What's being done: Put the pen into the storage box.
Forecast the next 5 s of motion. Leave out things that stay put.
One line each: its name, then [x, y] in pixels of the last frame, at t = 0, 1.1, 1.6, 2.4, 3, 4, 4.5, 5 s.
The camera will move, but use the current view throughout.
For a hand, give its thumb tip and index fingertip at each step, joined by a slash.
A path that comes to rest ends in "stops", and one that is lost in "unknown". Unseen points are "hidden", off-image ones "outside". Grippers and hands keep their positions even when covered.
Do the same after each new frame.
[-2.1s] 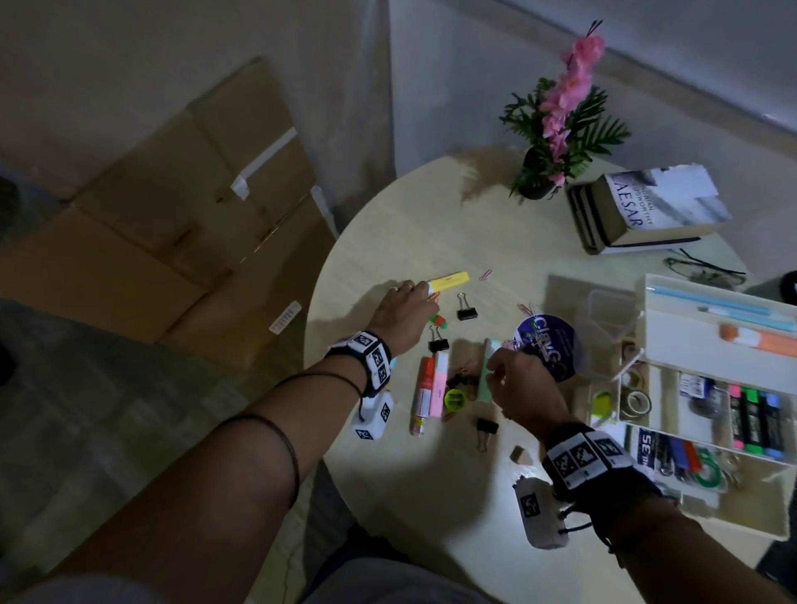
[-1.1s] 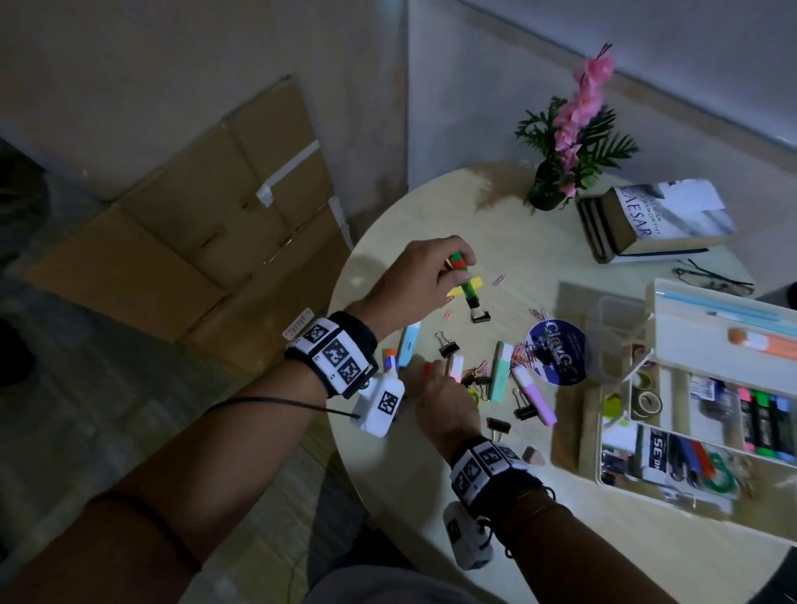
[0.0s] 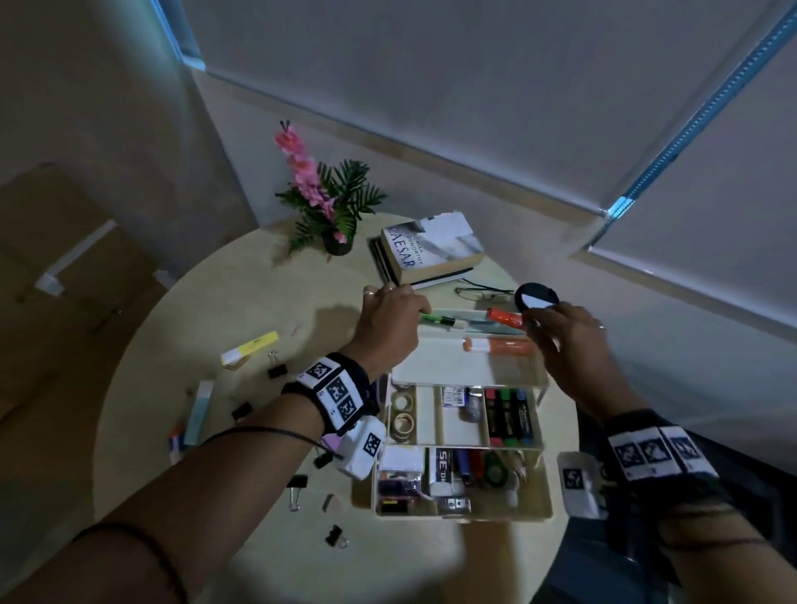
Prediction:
green pen with red cap: [438, 320] [422, 326] stops
red-capped marker: [513, 321] [480, 321] stops
orange and blue glue stick: [174, 446] hidden hidden [178, 446] [178, 447] [411, 505] [411, 497] [413, 493]
pink highlighter: [248, 448] [248, 448] [248, 448] [248, 448] [242, 442] [505, 438] [494, 352] [493, 355]
left hand: [408, 319]/[431, 311] [309, 397]/[322, 382] [191, 467]/[198, 452] [181, 461]/[162, 456] [165, 473]/[148, 478] [384, 489]/[393, 492] [382, 485]/[388, 494] [405, 482]/[416, 475]
right hand: [532, 328]/[528, 318] [453, 355]/[446, 346] [324, 448]/[311, 430] [244, 465]/[246, 466] [230, 466]/[250, 460] [502, 476]/[508, 469] [499, 357]/[505, 347] [514, 368]/[522, 352]

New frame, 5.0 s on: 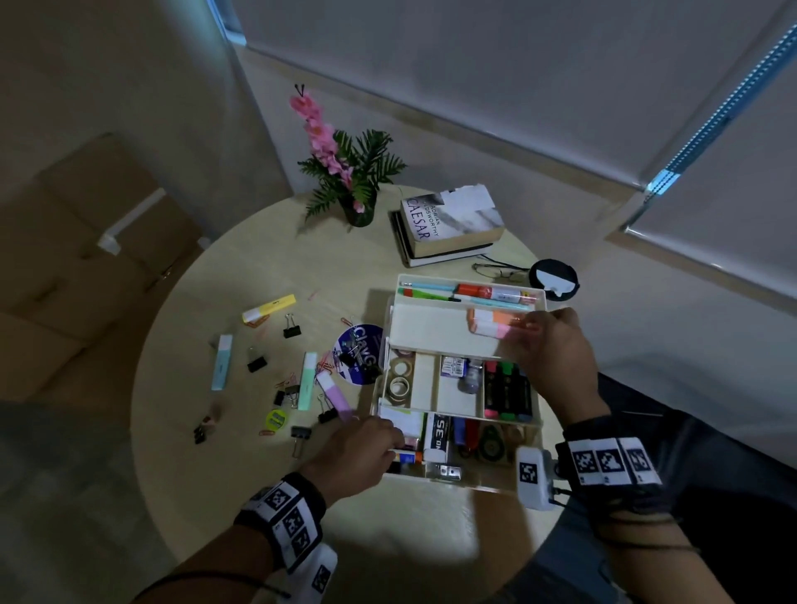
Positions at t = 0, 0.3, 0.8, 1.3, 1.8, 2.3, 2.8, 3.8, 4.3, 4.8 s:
blue highlighter: [222, 362] [222, 362] [222, 362] [222, 362] [222, 357] [226, 360] [273, 325] [441, 313] stops
mint green highlighter: [308, 380] [308, 380] [308, 380] [308, 380] [303, 372] [294, 377] [336, 352] [499, 347] [494, 348] [506, 349]
left hand: [394, 442]/[407, 437] [392, 449]/[402, 446] [338, 429]/[349, 426] [224, 412]/[232, 408] [216, 377]/[201, 378] [221, 383]/[203, 383] [250, 353]/[240, 344] [410, 316]/[410, 321] [403, 327]/[410, 315] [276, 331]/[281, 325]
right hand: [515, 342]/[525, 326] [499, 336]/[503, 323] [451, 335]/[453, 330] [295, 384]/[308, 379] [287, 385]/[314, 373] [285, 383]/[294, 386] [334, 383]/[335, 361] [522, 362]/[512, 344] [512, 349]/[511, 343] [356, 365]/[350, 358]

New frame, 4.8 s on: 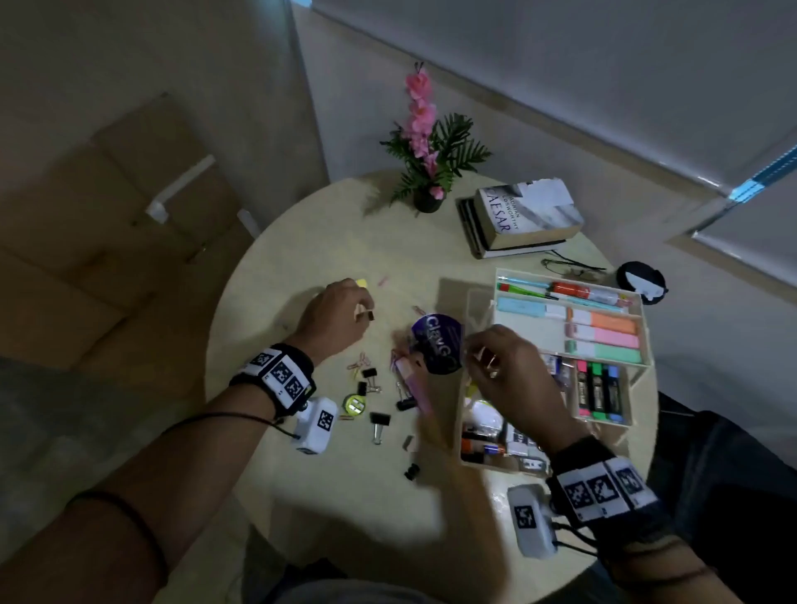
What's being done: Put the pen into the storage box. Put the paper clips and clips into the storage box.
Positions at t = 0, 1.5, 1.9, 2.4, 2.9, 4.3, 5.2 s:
yellow highlighter: [361, 284] [378, 338] [465, 319] [536, 305] [551, 301] [529, 322] [529, 322]
purple highlighter: [415, 385] [448, 381] [512, 400] [577, 408] [632, 391] [540, 339] [529, 338]
left hand: [364, 318]/[369, 312] [359, 336]/[360, 325] [434, 309]/[445, 299] [518, 288]/[518, 277] [563, 320]/[555, 293] [480, 333]/[490, 327] [293, 411]/[304, 391]
right hand: [469, 360]/[465, 353] [437, 392]/[459, 367] [505, 398]/[516, 379] [575, 406]/[579, 406] [653, 395]/[644, 389] [552, 334]/[569, 336] [409, 412]/[407, 405]

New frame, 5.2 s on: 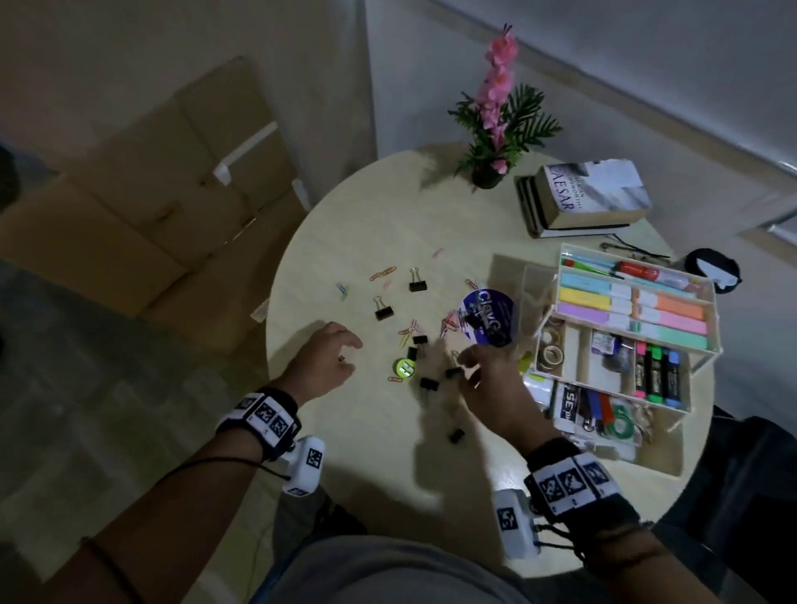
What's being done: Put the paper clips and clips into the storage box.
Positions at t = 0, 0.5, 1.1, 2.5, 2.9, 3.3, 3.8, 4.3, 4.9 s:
black binder clip: [428, 385] [427, 383] [433, 389] [641, 438] [625, 442] [626, 444] hidden hidden hidden
small white eraser: hidden [341, 362] [352, 362] [524, 382] [614, 375] hidden hidden hidden hidden
left hand: [348, 367]/[360, 349] [339, 376]/[352, 357] [356, 371]/[361, 360] [532, 392]/[540, 387] [621, 385]/[619, 379] [606, 379]/[604, 383] [592, 395]/[599, 388] [391, 338]/[405, 338] [376, 352]/[385, 353]
right hand: [464, 376]/[462, 370] [420, 391]/[426, 382] [424, 397]/[429, 391] [643, 443]/[633, 431] [637, 453]/[615, 439] [633, 450]/[619, 445] [619, 424]/[610, 415] [445, 387]/[438, 366] [420, 384]/[409, 364]

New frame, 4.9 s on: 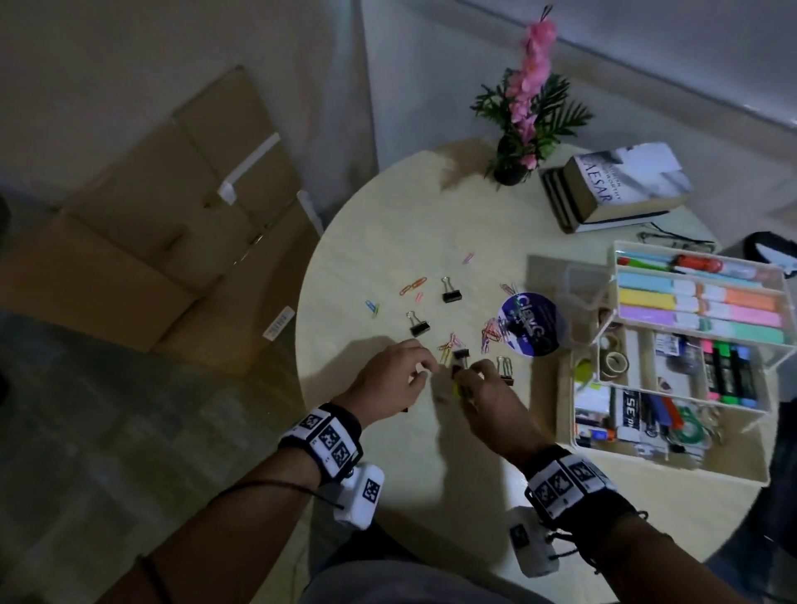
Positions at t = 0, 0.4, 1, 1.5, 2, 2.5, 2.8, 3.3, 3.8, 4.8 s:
round lime green sharpener: [463, 389] [537, 406] [578, 427] [687, 393] [674, 363] [671, 358] [670, 358] [667, 365] stops
small beige eraser: hidden hidden hidden [543, 412] [564, 413] [571, 418] [610, 400] [676, 398] [679, 393] [684, 384]
left hand: [423, 375]/[434, 375] [491, 352]/[501, 345] [499, 438]/[524, 430] [550, 420]/[553, 413] [579, 427]/[585, 416] [584, 433]/[591, 419] [623, 413]/[628, 400] [692, 406]/[686, 398] [706, 397]/[686, 399] [419, 400]/[427, 390]
right hand: [471, 404]/[457, 382] [523, 417]/[530, 393] [569, 445]/[575, 417] [679, 405]/[695, 396] [673, 378]/[674, 374] [679, 378]/[674, 379] [679, 378]/[672, 375] [732, 393]/[722, 379] [733, 438]/[724, 419] [516, 389]/[508, 364]

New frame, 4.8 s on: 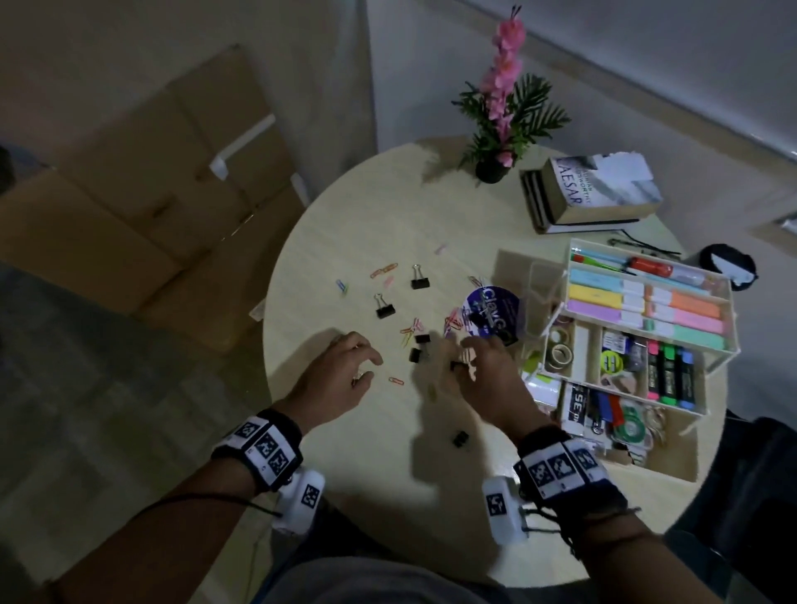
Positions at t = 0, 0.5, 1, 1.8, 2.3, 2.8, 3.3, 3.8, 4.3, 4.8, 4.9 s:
short black pen: hidden [481, 312] [491, 337] [503, 345] [624, 266] [613, 262] [625, 267] [636, 271] stops
black binder clip: [420, 281] [420, 281] [420, 281] [420, 281] [420, 281] [420, 281] [420, 281] [424, 293] [428, 305] [483, 370] [521, 391]
black binder clip: hidden hidden [466, 342] [466, 342] [466, 342] [466, 342] [466, 342] [468, 337] [478, 345] [558, 422] [624, 435]
left hand: [370, 374]/[378, 366] [351, 349]/[360, 343] [393, 333]/[402, 331] [473, 349]/[479, 343] [501, 337]/[507, 335] [471, 339]/[478, 336] [417, 311]/[427, 306] [408, 282]/[448, 283] [423, 301]/[442, 293] [492, 377]/[506, 366] [530, 399]/[543, 387]
right hand: [463, 371]/[459, 348] [484, 340]/[486, 312] [490, 365]/[494, 346] [509, 357]/[501, 349] [641, 264]/[628, 254] [626, 265]/[623, 257] [561, 254]/[562, 253] [465, 339]/[483, 334] [472, 352]/[469, 341] [557, 431]/[552, 413] [621, 447]/[621, 430]

